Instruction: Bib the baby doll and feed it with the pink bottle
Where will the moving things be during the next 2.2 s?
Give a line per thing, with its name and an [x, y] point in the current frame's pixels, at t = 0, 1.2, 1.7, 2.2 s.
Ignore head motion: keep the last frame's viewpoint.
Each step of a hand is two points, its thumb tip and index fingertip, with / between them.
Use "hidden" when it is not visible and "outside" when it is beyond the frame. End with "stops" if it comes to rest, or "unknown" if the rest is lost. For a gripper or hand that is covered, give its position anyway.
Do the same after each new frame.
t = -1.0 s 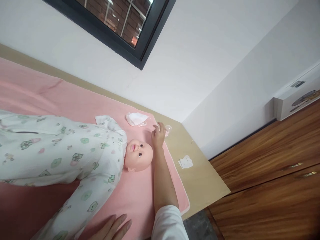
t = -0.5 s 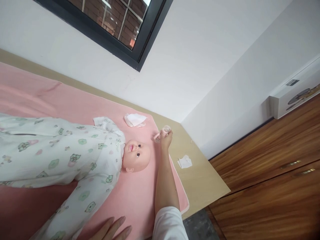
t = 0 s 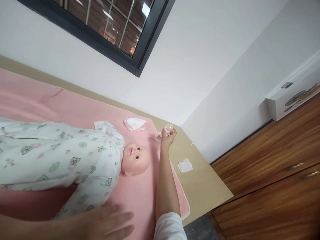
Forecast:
pink baby bottle: [165, 133] [113, 129] [108, 131] [105, 134]
clear bottle cap: [170, 128] [128, 122] [124, 129] [123, 133]
left hand: outside/[132, 238] [113, 129]/[125, 113] [106, 127]/[115, 122] [102, 127]/[113, 125]
right hand: [165, 128]/[173, 127] [105, 136]/[128, 108] [109, 136]/[117, 118] [108, 140]/[113, 122]

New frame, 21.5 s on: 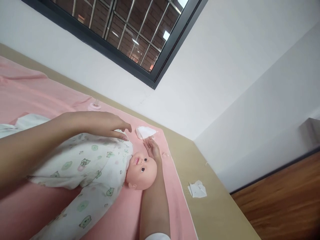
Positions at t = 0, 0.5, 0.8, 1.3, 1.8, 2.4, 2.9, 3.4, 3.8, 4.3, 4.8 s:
white tissue cloth: [146, 132] [144, 132] [146, 140] [125, 139] [117, 147] [125, 135] [127, 153] [128, 168] [127, 166] [129, 160] [130, 158]
left hand: [125, 138]/[129, 133] [120, 137]/[124, 132] [120, 137]/[126, 131] [126, 133]/[138, 121] [119, 147]/[126, 143] [129, 133]/[133, 130] unknown
right hand: [150, 138]/[149, 136] [151, 137]/[150, 135] [153, 137]/[153, 136] [133, 132]/[130, 127] [127, 136]/[120, 132] [133, 129]/[138, 111] [157, 130]/[159, 125] [148, 145]/[149, 144] stops

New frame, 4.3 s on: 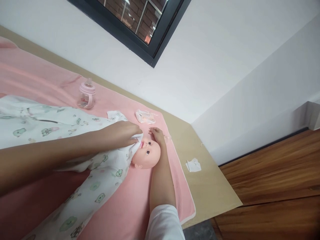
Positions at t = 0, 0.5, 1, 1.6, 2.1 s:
left hand: [134, 138]/[130, 139] [137, 136]/[133, 141] [138, 134]/[136, 141] [140, 138]/[137, 144] [138, 134]/[136, 139]

